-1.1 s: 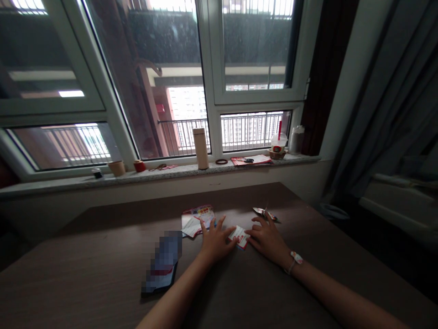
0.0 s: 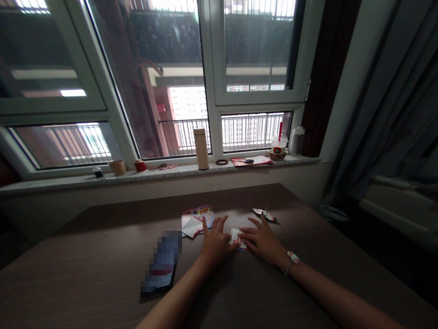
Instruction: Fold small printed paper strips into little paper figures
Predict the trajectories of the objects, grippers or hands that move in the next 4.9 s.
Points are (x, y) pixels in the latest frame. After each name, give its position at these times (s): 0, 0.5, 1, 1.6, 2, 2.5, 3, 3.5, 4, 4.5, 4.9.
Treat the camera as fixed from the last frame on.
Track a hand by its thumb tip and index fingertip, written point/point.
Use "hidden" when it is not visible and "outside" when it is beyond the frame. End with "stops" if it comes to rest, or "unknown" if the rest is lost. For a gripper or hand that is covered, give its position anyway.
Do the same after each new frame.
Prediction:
left hand: (238, 242)/(233, 239) (237, 243)/(232, 245) (237, 240)/(232, 238) (239, 241)/(234, 231) (237, 240)/(236, 232) (238, 243)/(235, 231) (238, 244)/(235, 231) (240, 248)/(236, 233) (240, 250)/(235, 234) stops
right hand: (244, 240)/(237, 236) (244, 240)/(237, 237) (245, 241)/(241, 232) (246, 241)/(242, 231) (254, 234)/(245, 229) (255, 233)/(247, 229) (252, 232)/(248, 231) (248, 232)/(246, 232) stops

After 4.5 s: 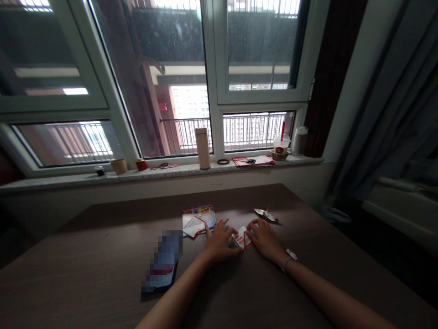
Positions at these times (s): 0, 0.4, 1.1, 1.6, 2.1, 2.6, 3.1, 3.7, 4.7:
left hand: (241, 252)/(237, 235) (240, 253)/(237, 236) (244, 252)/(238, 238) (244, 253)/(237, 237) (243, 250)/(237, 236) (243, 250)/(237, 235) (242, 250)/(236, 234) (241, 240)/(237, 238) (242, 243)/(240, 234)

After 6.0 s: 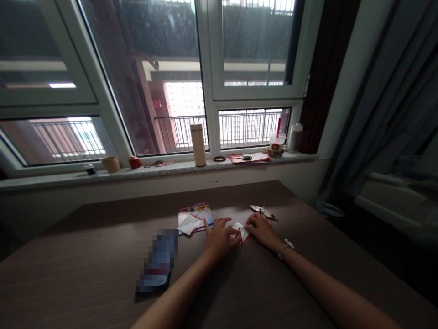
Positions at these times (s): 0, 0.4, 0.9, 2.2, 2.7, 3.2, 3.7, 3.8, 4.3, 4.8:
right hand: (247, 226)/(246, 226) (246, 227)/(245, 226) (248, 224)/(246, 224) (245, 232)/(244, 229) (244, 235)/(244, 229) (243, 232)/(242, 228) (242, 228)/(243, 229) (242, 228)/(243, 228) (241, 225)/(241, 226) (242, 230)/(243, 228)

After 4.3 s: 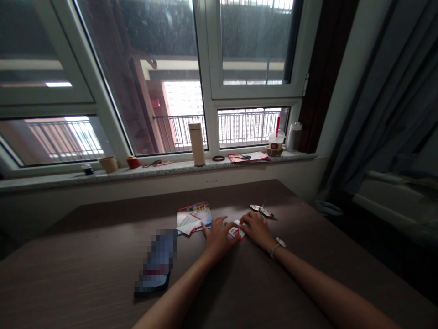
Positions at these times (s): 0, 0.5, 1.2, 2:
right hand: (240, 224)/(240, 225) (242, 229)/(242, 227) (240, 238)/(241, 227) (241, 238)/(241, 227)

